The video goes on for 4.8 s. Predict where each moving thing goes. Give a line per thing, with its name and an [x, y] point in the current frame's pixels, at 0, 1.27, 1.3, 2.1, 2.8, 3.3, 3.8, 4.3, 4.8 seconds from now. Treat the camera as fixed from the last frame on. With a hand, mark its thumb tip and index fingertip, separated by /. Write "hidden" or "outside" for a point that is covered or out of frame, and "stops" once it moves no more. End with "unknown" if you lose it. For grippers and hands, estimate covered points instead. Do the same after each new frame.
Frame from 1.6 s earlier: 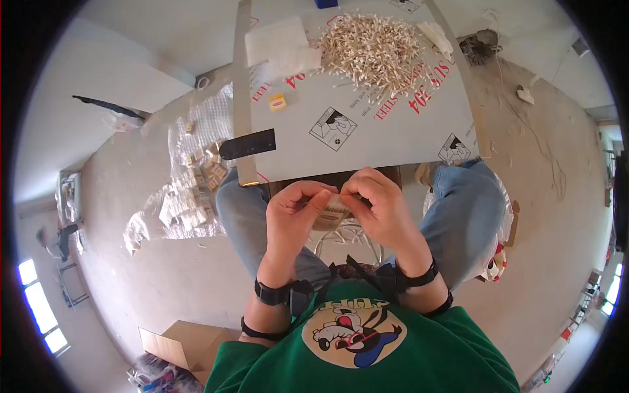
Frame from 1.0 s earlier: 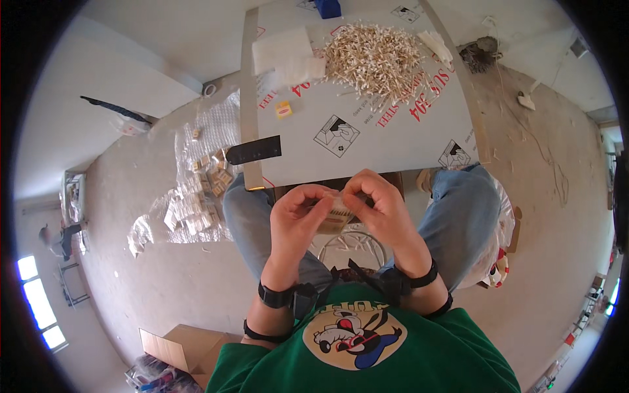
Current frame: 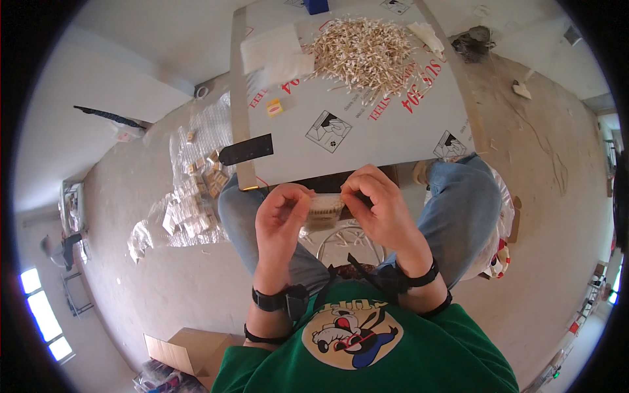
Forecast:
clear bag of cotton swabs: [324, 211] [327, 166] [329, 166] [332, 165] [305, 189] [309, 198] [322, 197] [327, 198] [331, 198]
left hand: [303, 197]/[301, 196] [323, 156]/[319, 153] [323, 156]/[321, 153] [323, 156]/[323, 152] [295, 192]/[292, 188] [308, 203]/[296, 203] [313, 207]/[298, 207] [334, 209]/[330, 195] [314, 198]/[301, 198]
right hand: [347, 201]/[349, 194] [329, 153]/[329, 151] [330, 152]/[330, 150] [334, 150]/[333, 152] [319, 187]/[321, 181] [321, 206]/[324, 199] [334, 199]/[348, 190] [342, 203]/[358, 193] [344, 195]/[361, 186]

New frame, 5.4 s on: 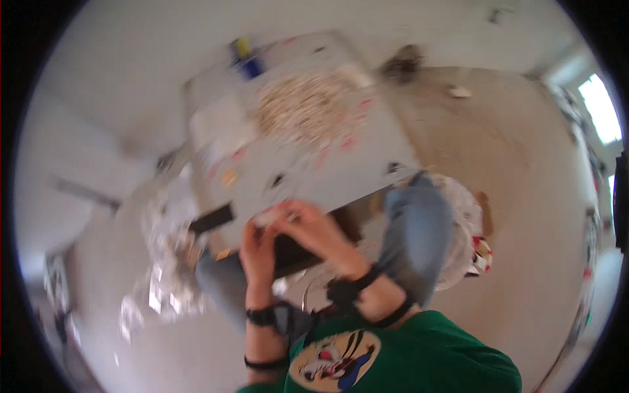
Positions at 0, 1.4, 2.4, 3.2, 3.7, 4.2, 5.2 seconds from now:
clear bag of cotton swabs: [265, 219] hidden hidden [273, 222] [267, 228] [283, 232] [294, 233]
left hand: [269, 226]/[266, 214] [260, 214]/[261, 207] [250, 221]/[245, 220] [277, 233]/[264, 222] [276, 230]/[260, 224] [286, 235]/[273, 222] [293, 246]/[275, 229]
right hand: [278, 221]/[275, 214] [271, 206]/[270, 209] [262, 226]/[265, 222] [300, 202]/[296, 203] [286, 222]/[281, 218] [281, 241]/[274, 215] [299, 236]/[288, 219]

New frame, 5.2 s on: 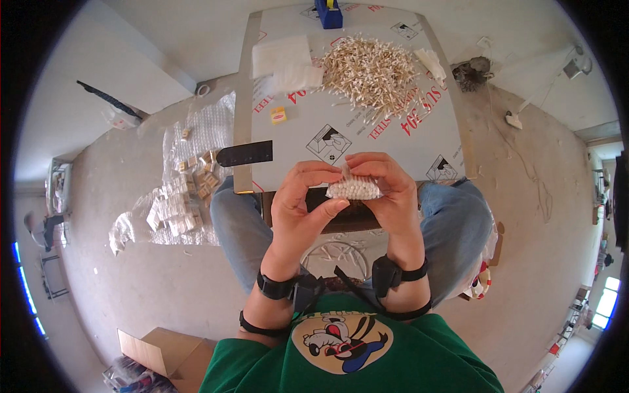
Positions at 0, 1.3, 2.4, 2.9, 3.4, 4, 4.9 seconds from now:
clear bag of cotton swabs: [353, 188] [352, 188] [339, 177] [346, 177] [349, 179] [351, 188] [350, 182]
left hand: [348, 201]/[337, 176] [348, 204]/[341, 176] [347, 200]/[356, 187] [332, 189]/[331, 163] [332, 183]/[326, 175] [335, 190]/[330, 188] [338, 190]/[331, 172]
right hand: [351, 193]/[351, 172] [353, 191]/[354, 173] [367, 165]/[355, 162] [348, 190]/[345, 172] [345, 184]/[343, 167] [349, 193]/[342, 175] [341, 193]/[343, 173]

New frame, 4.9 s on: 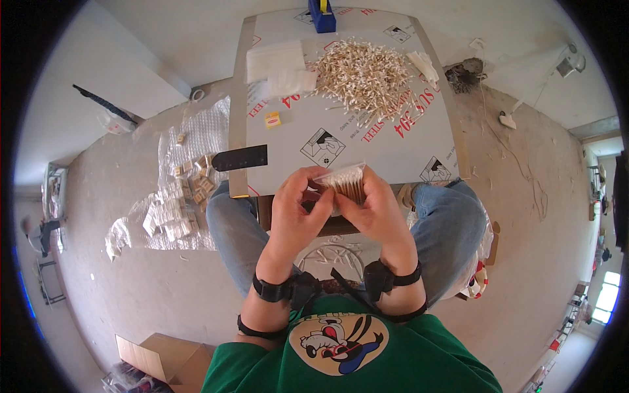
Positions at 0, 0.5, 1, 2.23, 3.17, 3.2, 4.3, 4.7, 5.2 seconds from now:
clear bag of cotton swabs: [344, 185] [325, 183] [320, 195] [329, 192] [341, 185] [341, 185] [336, 170] [330, 171] [323, 183]
left hand: [333, 192]/[325, 175] [336, 190]/[323, 167] [342, 204]/[339, 164] [323, 187]/[322, 183] [335, 196]/[330, 181] [337, 195]/[331, 181] [320, 184]/[308, 171] [324, 183]/[309, 171] [332, 189]/[321, 177]
right hand: [336, 195]/[337, 176] [328, 202]/[333, 186] [329, 207]/[330, 198] [334, 188]/[335, 182] [344, 188]/[348, 175] [344, 187]/[348, 175] [348, 174]/[348, 167] [340, 177]/[333, 167] [339, 188]/[331, 172]

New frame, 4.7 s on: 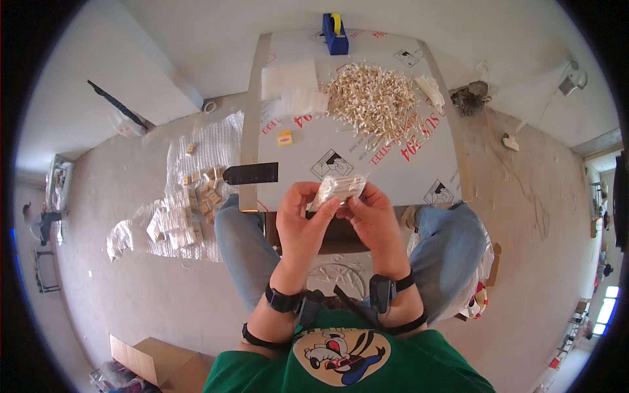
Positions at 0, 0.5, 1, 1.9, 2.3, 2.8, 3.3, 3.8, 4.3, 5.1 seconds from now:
clear bag of cotton swabs: [340, 191] [333, 201] [340, 192] [344, 188] [343, 184] [340, 189] [349, 194] [335, 199] [327, 201] [309, 231]
left hand: [334, 201]/[321, 189] [342, 207]/[332, 196] [337, 205]/[326, 192] [329, 212]/[321, 200] [332, 203]/[325, 199] [332, 207]/[326, 203] outside outside [291, 379]/outside [278, 188]/[284, 195]
right hand: [349, 196]/[342, 187] [348, 206]/[341, 191] [338, 208]/[340, 193] [342, 194]/[335, 185] [349, 190]/[341, 179] [355, 188]/[343, 182] [361, 185]/[344, 180] [336, 202]/[345, 183] [326, 204]/[327, 193] [314, 235]/[312, 228]

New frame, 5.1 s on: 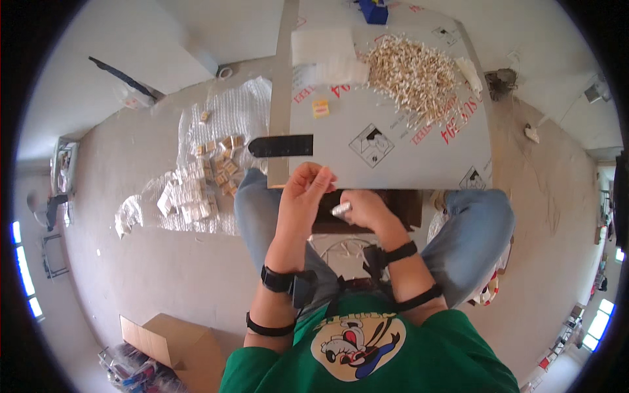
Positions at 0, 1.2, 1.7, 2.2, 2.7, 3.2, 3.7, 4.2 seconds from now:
small empty clear plastic bag: hidden [354, 77] [347, 85] [352, 159] [352, 167] [351, 176] [351, 184] [348, 192]
left hand: [324, 169]/[329, 177] [346, 77]/[340, 74] [348, 102]/[348, 98] [355, 187]/[359, 175] [348, 185]/[346, 182] [347, 179]/[347, 183] [346, 183]/[345, 185] [341, 189]/[337, 191]
right hand: [347, 214]/[345, 207] [342, 202]/[340, 195] [359, 166]/[357, 169] [361, 168]/[358, 173] [353, 178]/[352, 181] [359, 183]/[357, 178] [358, 184]/[355, 176] [361, 188]/[356, 185]

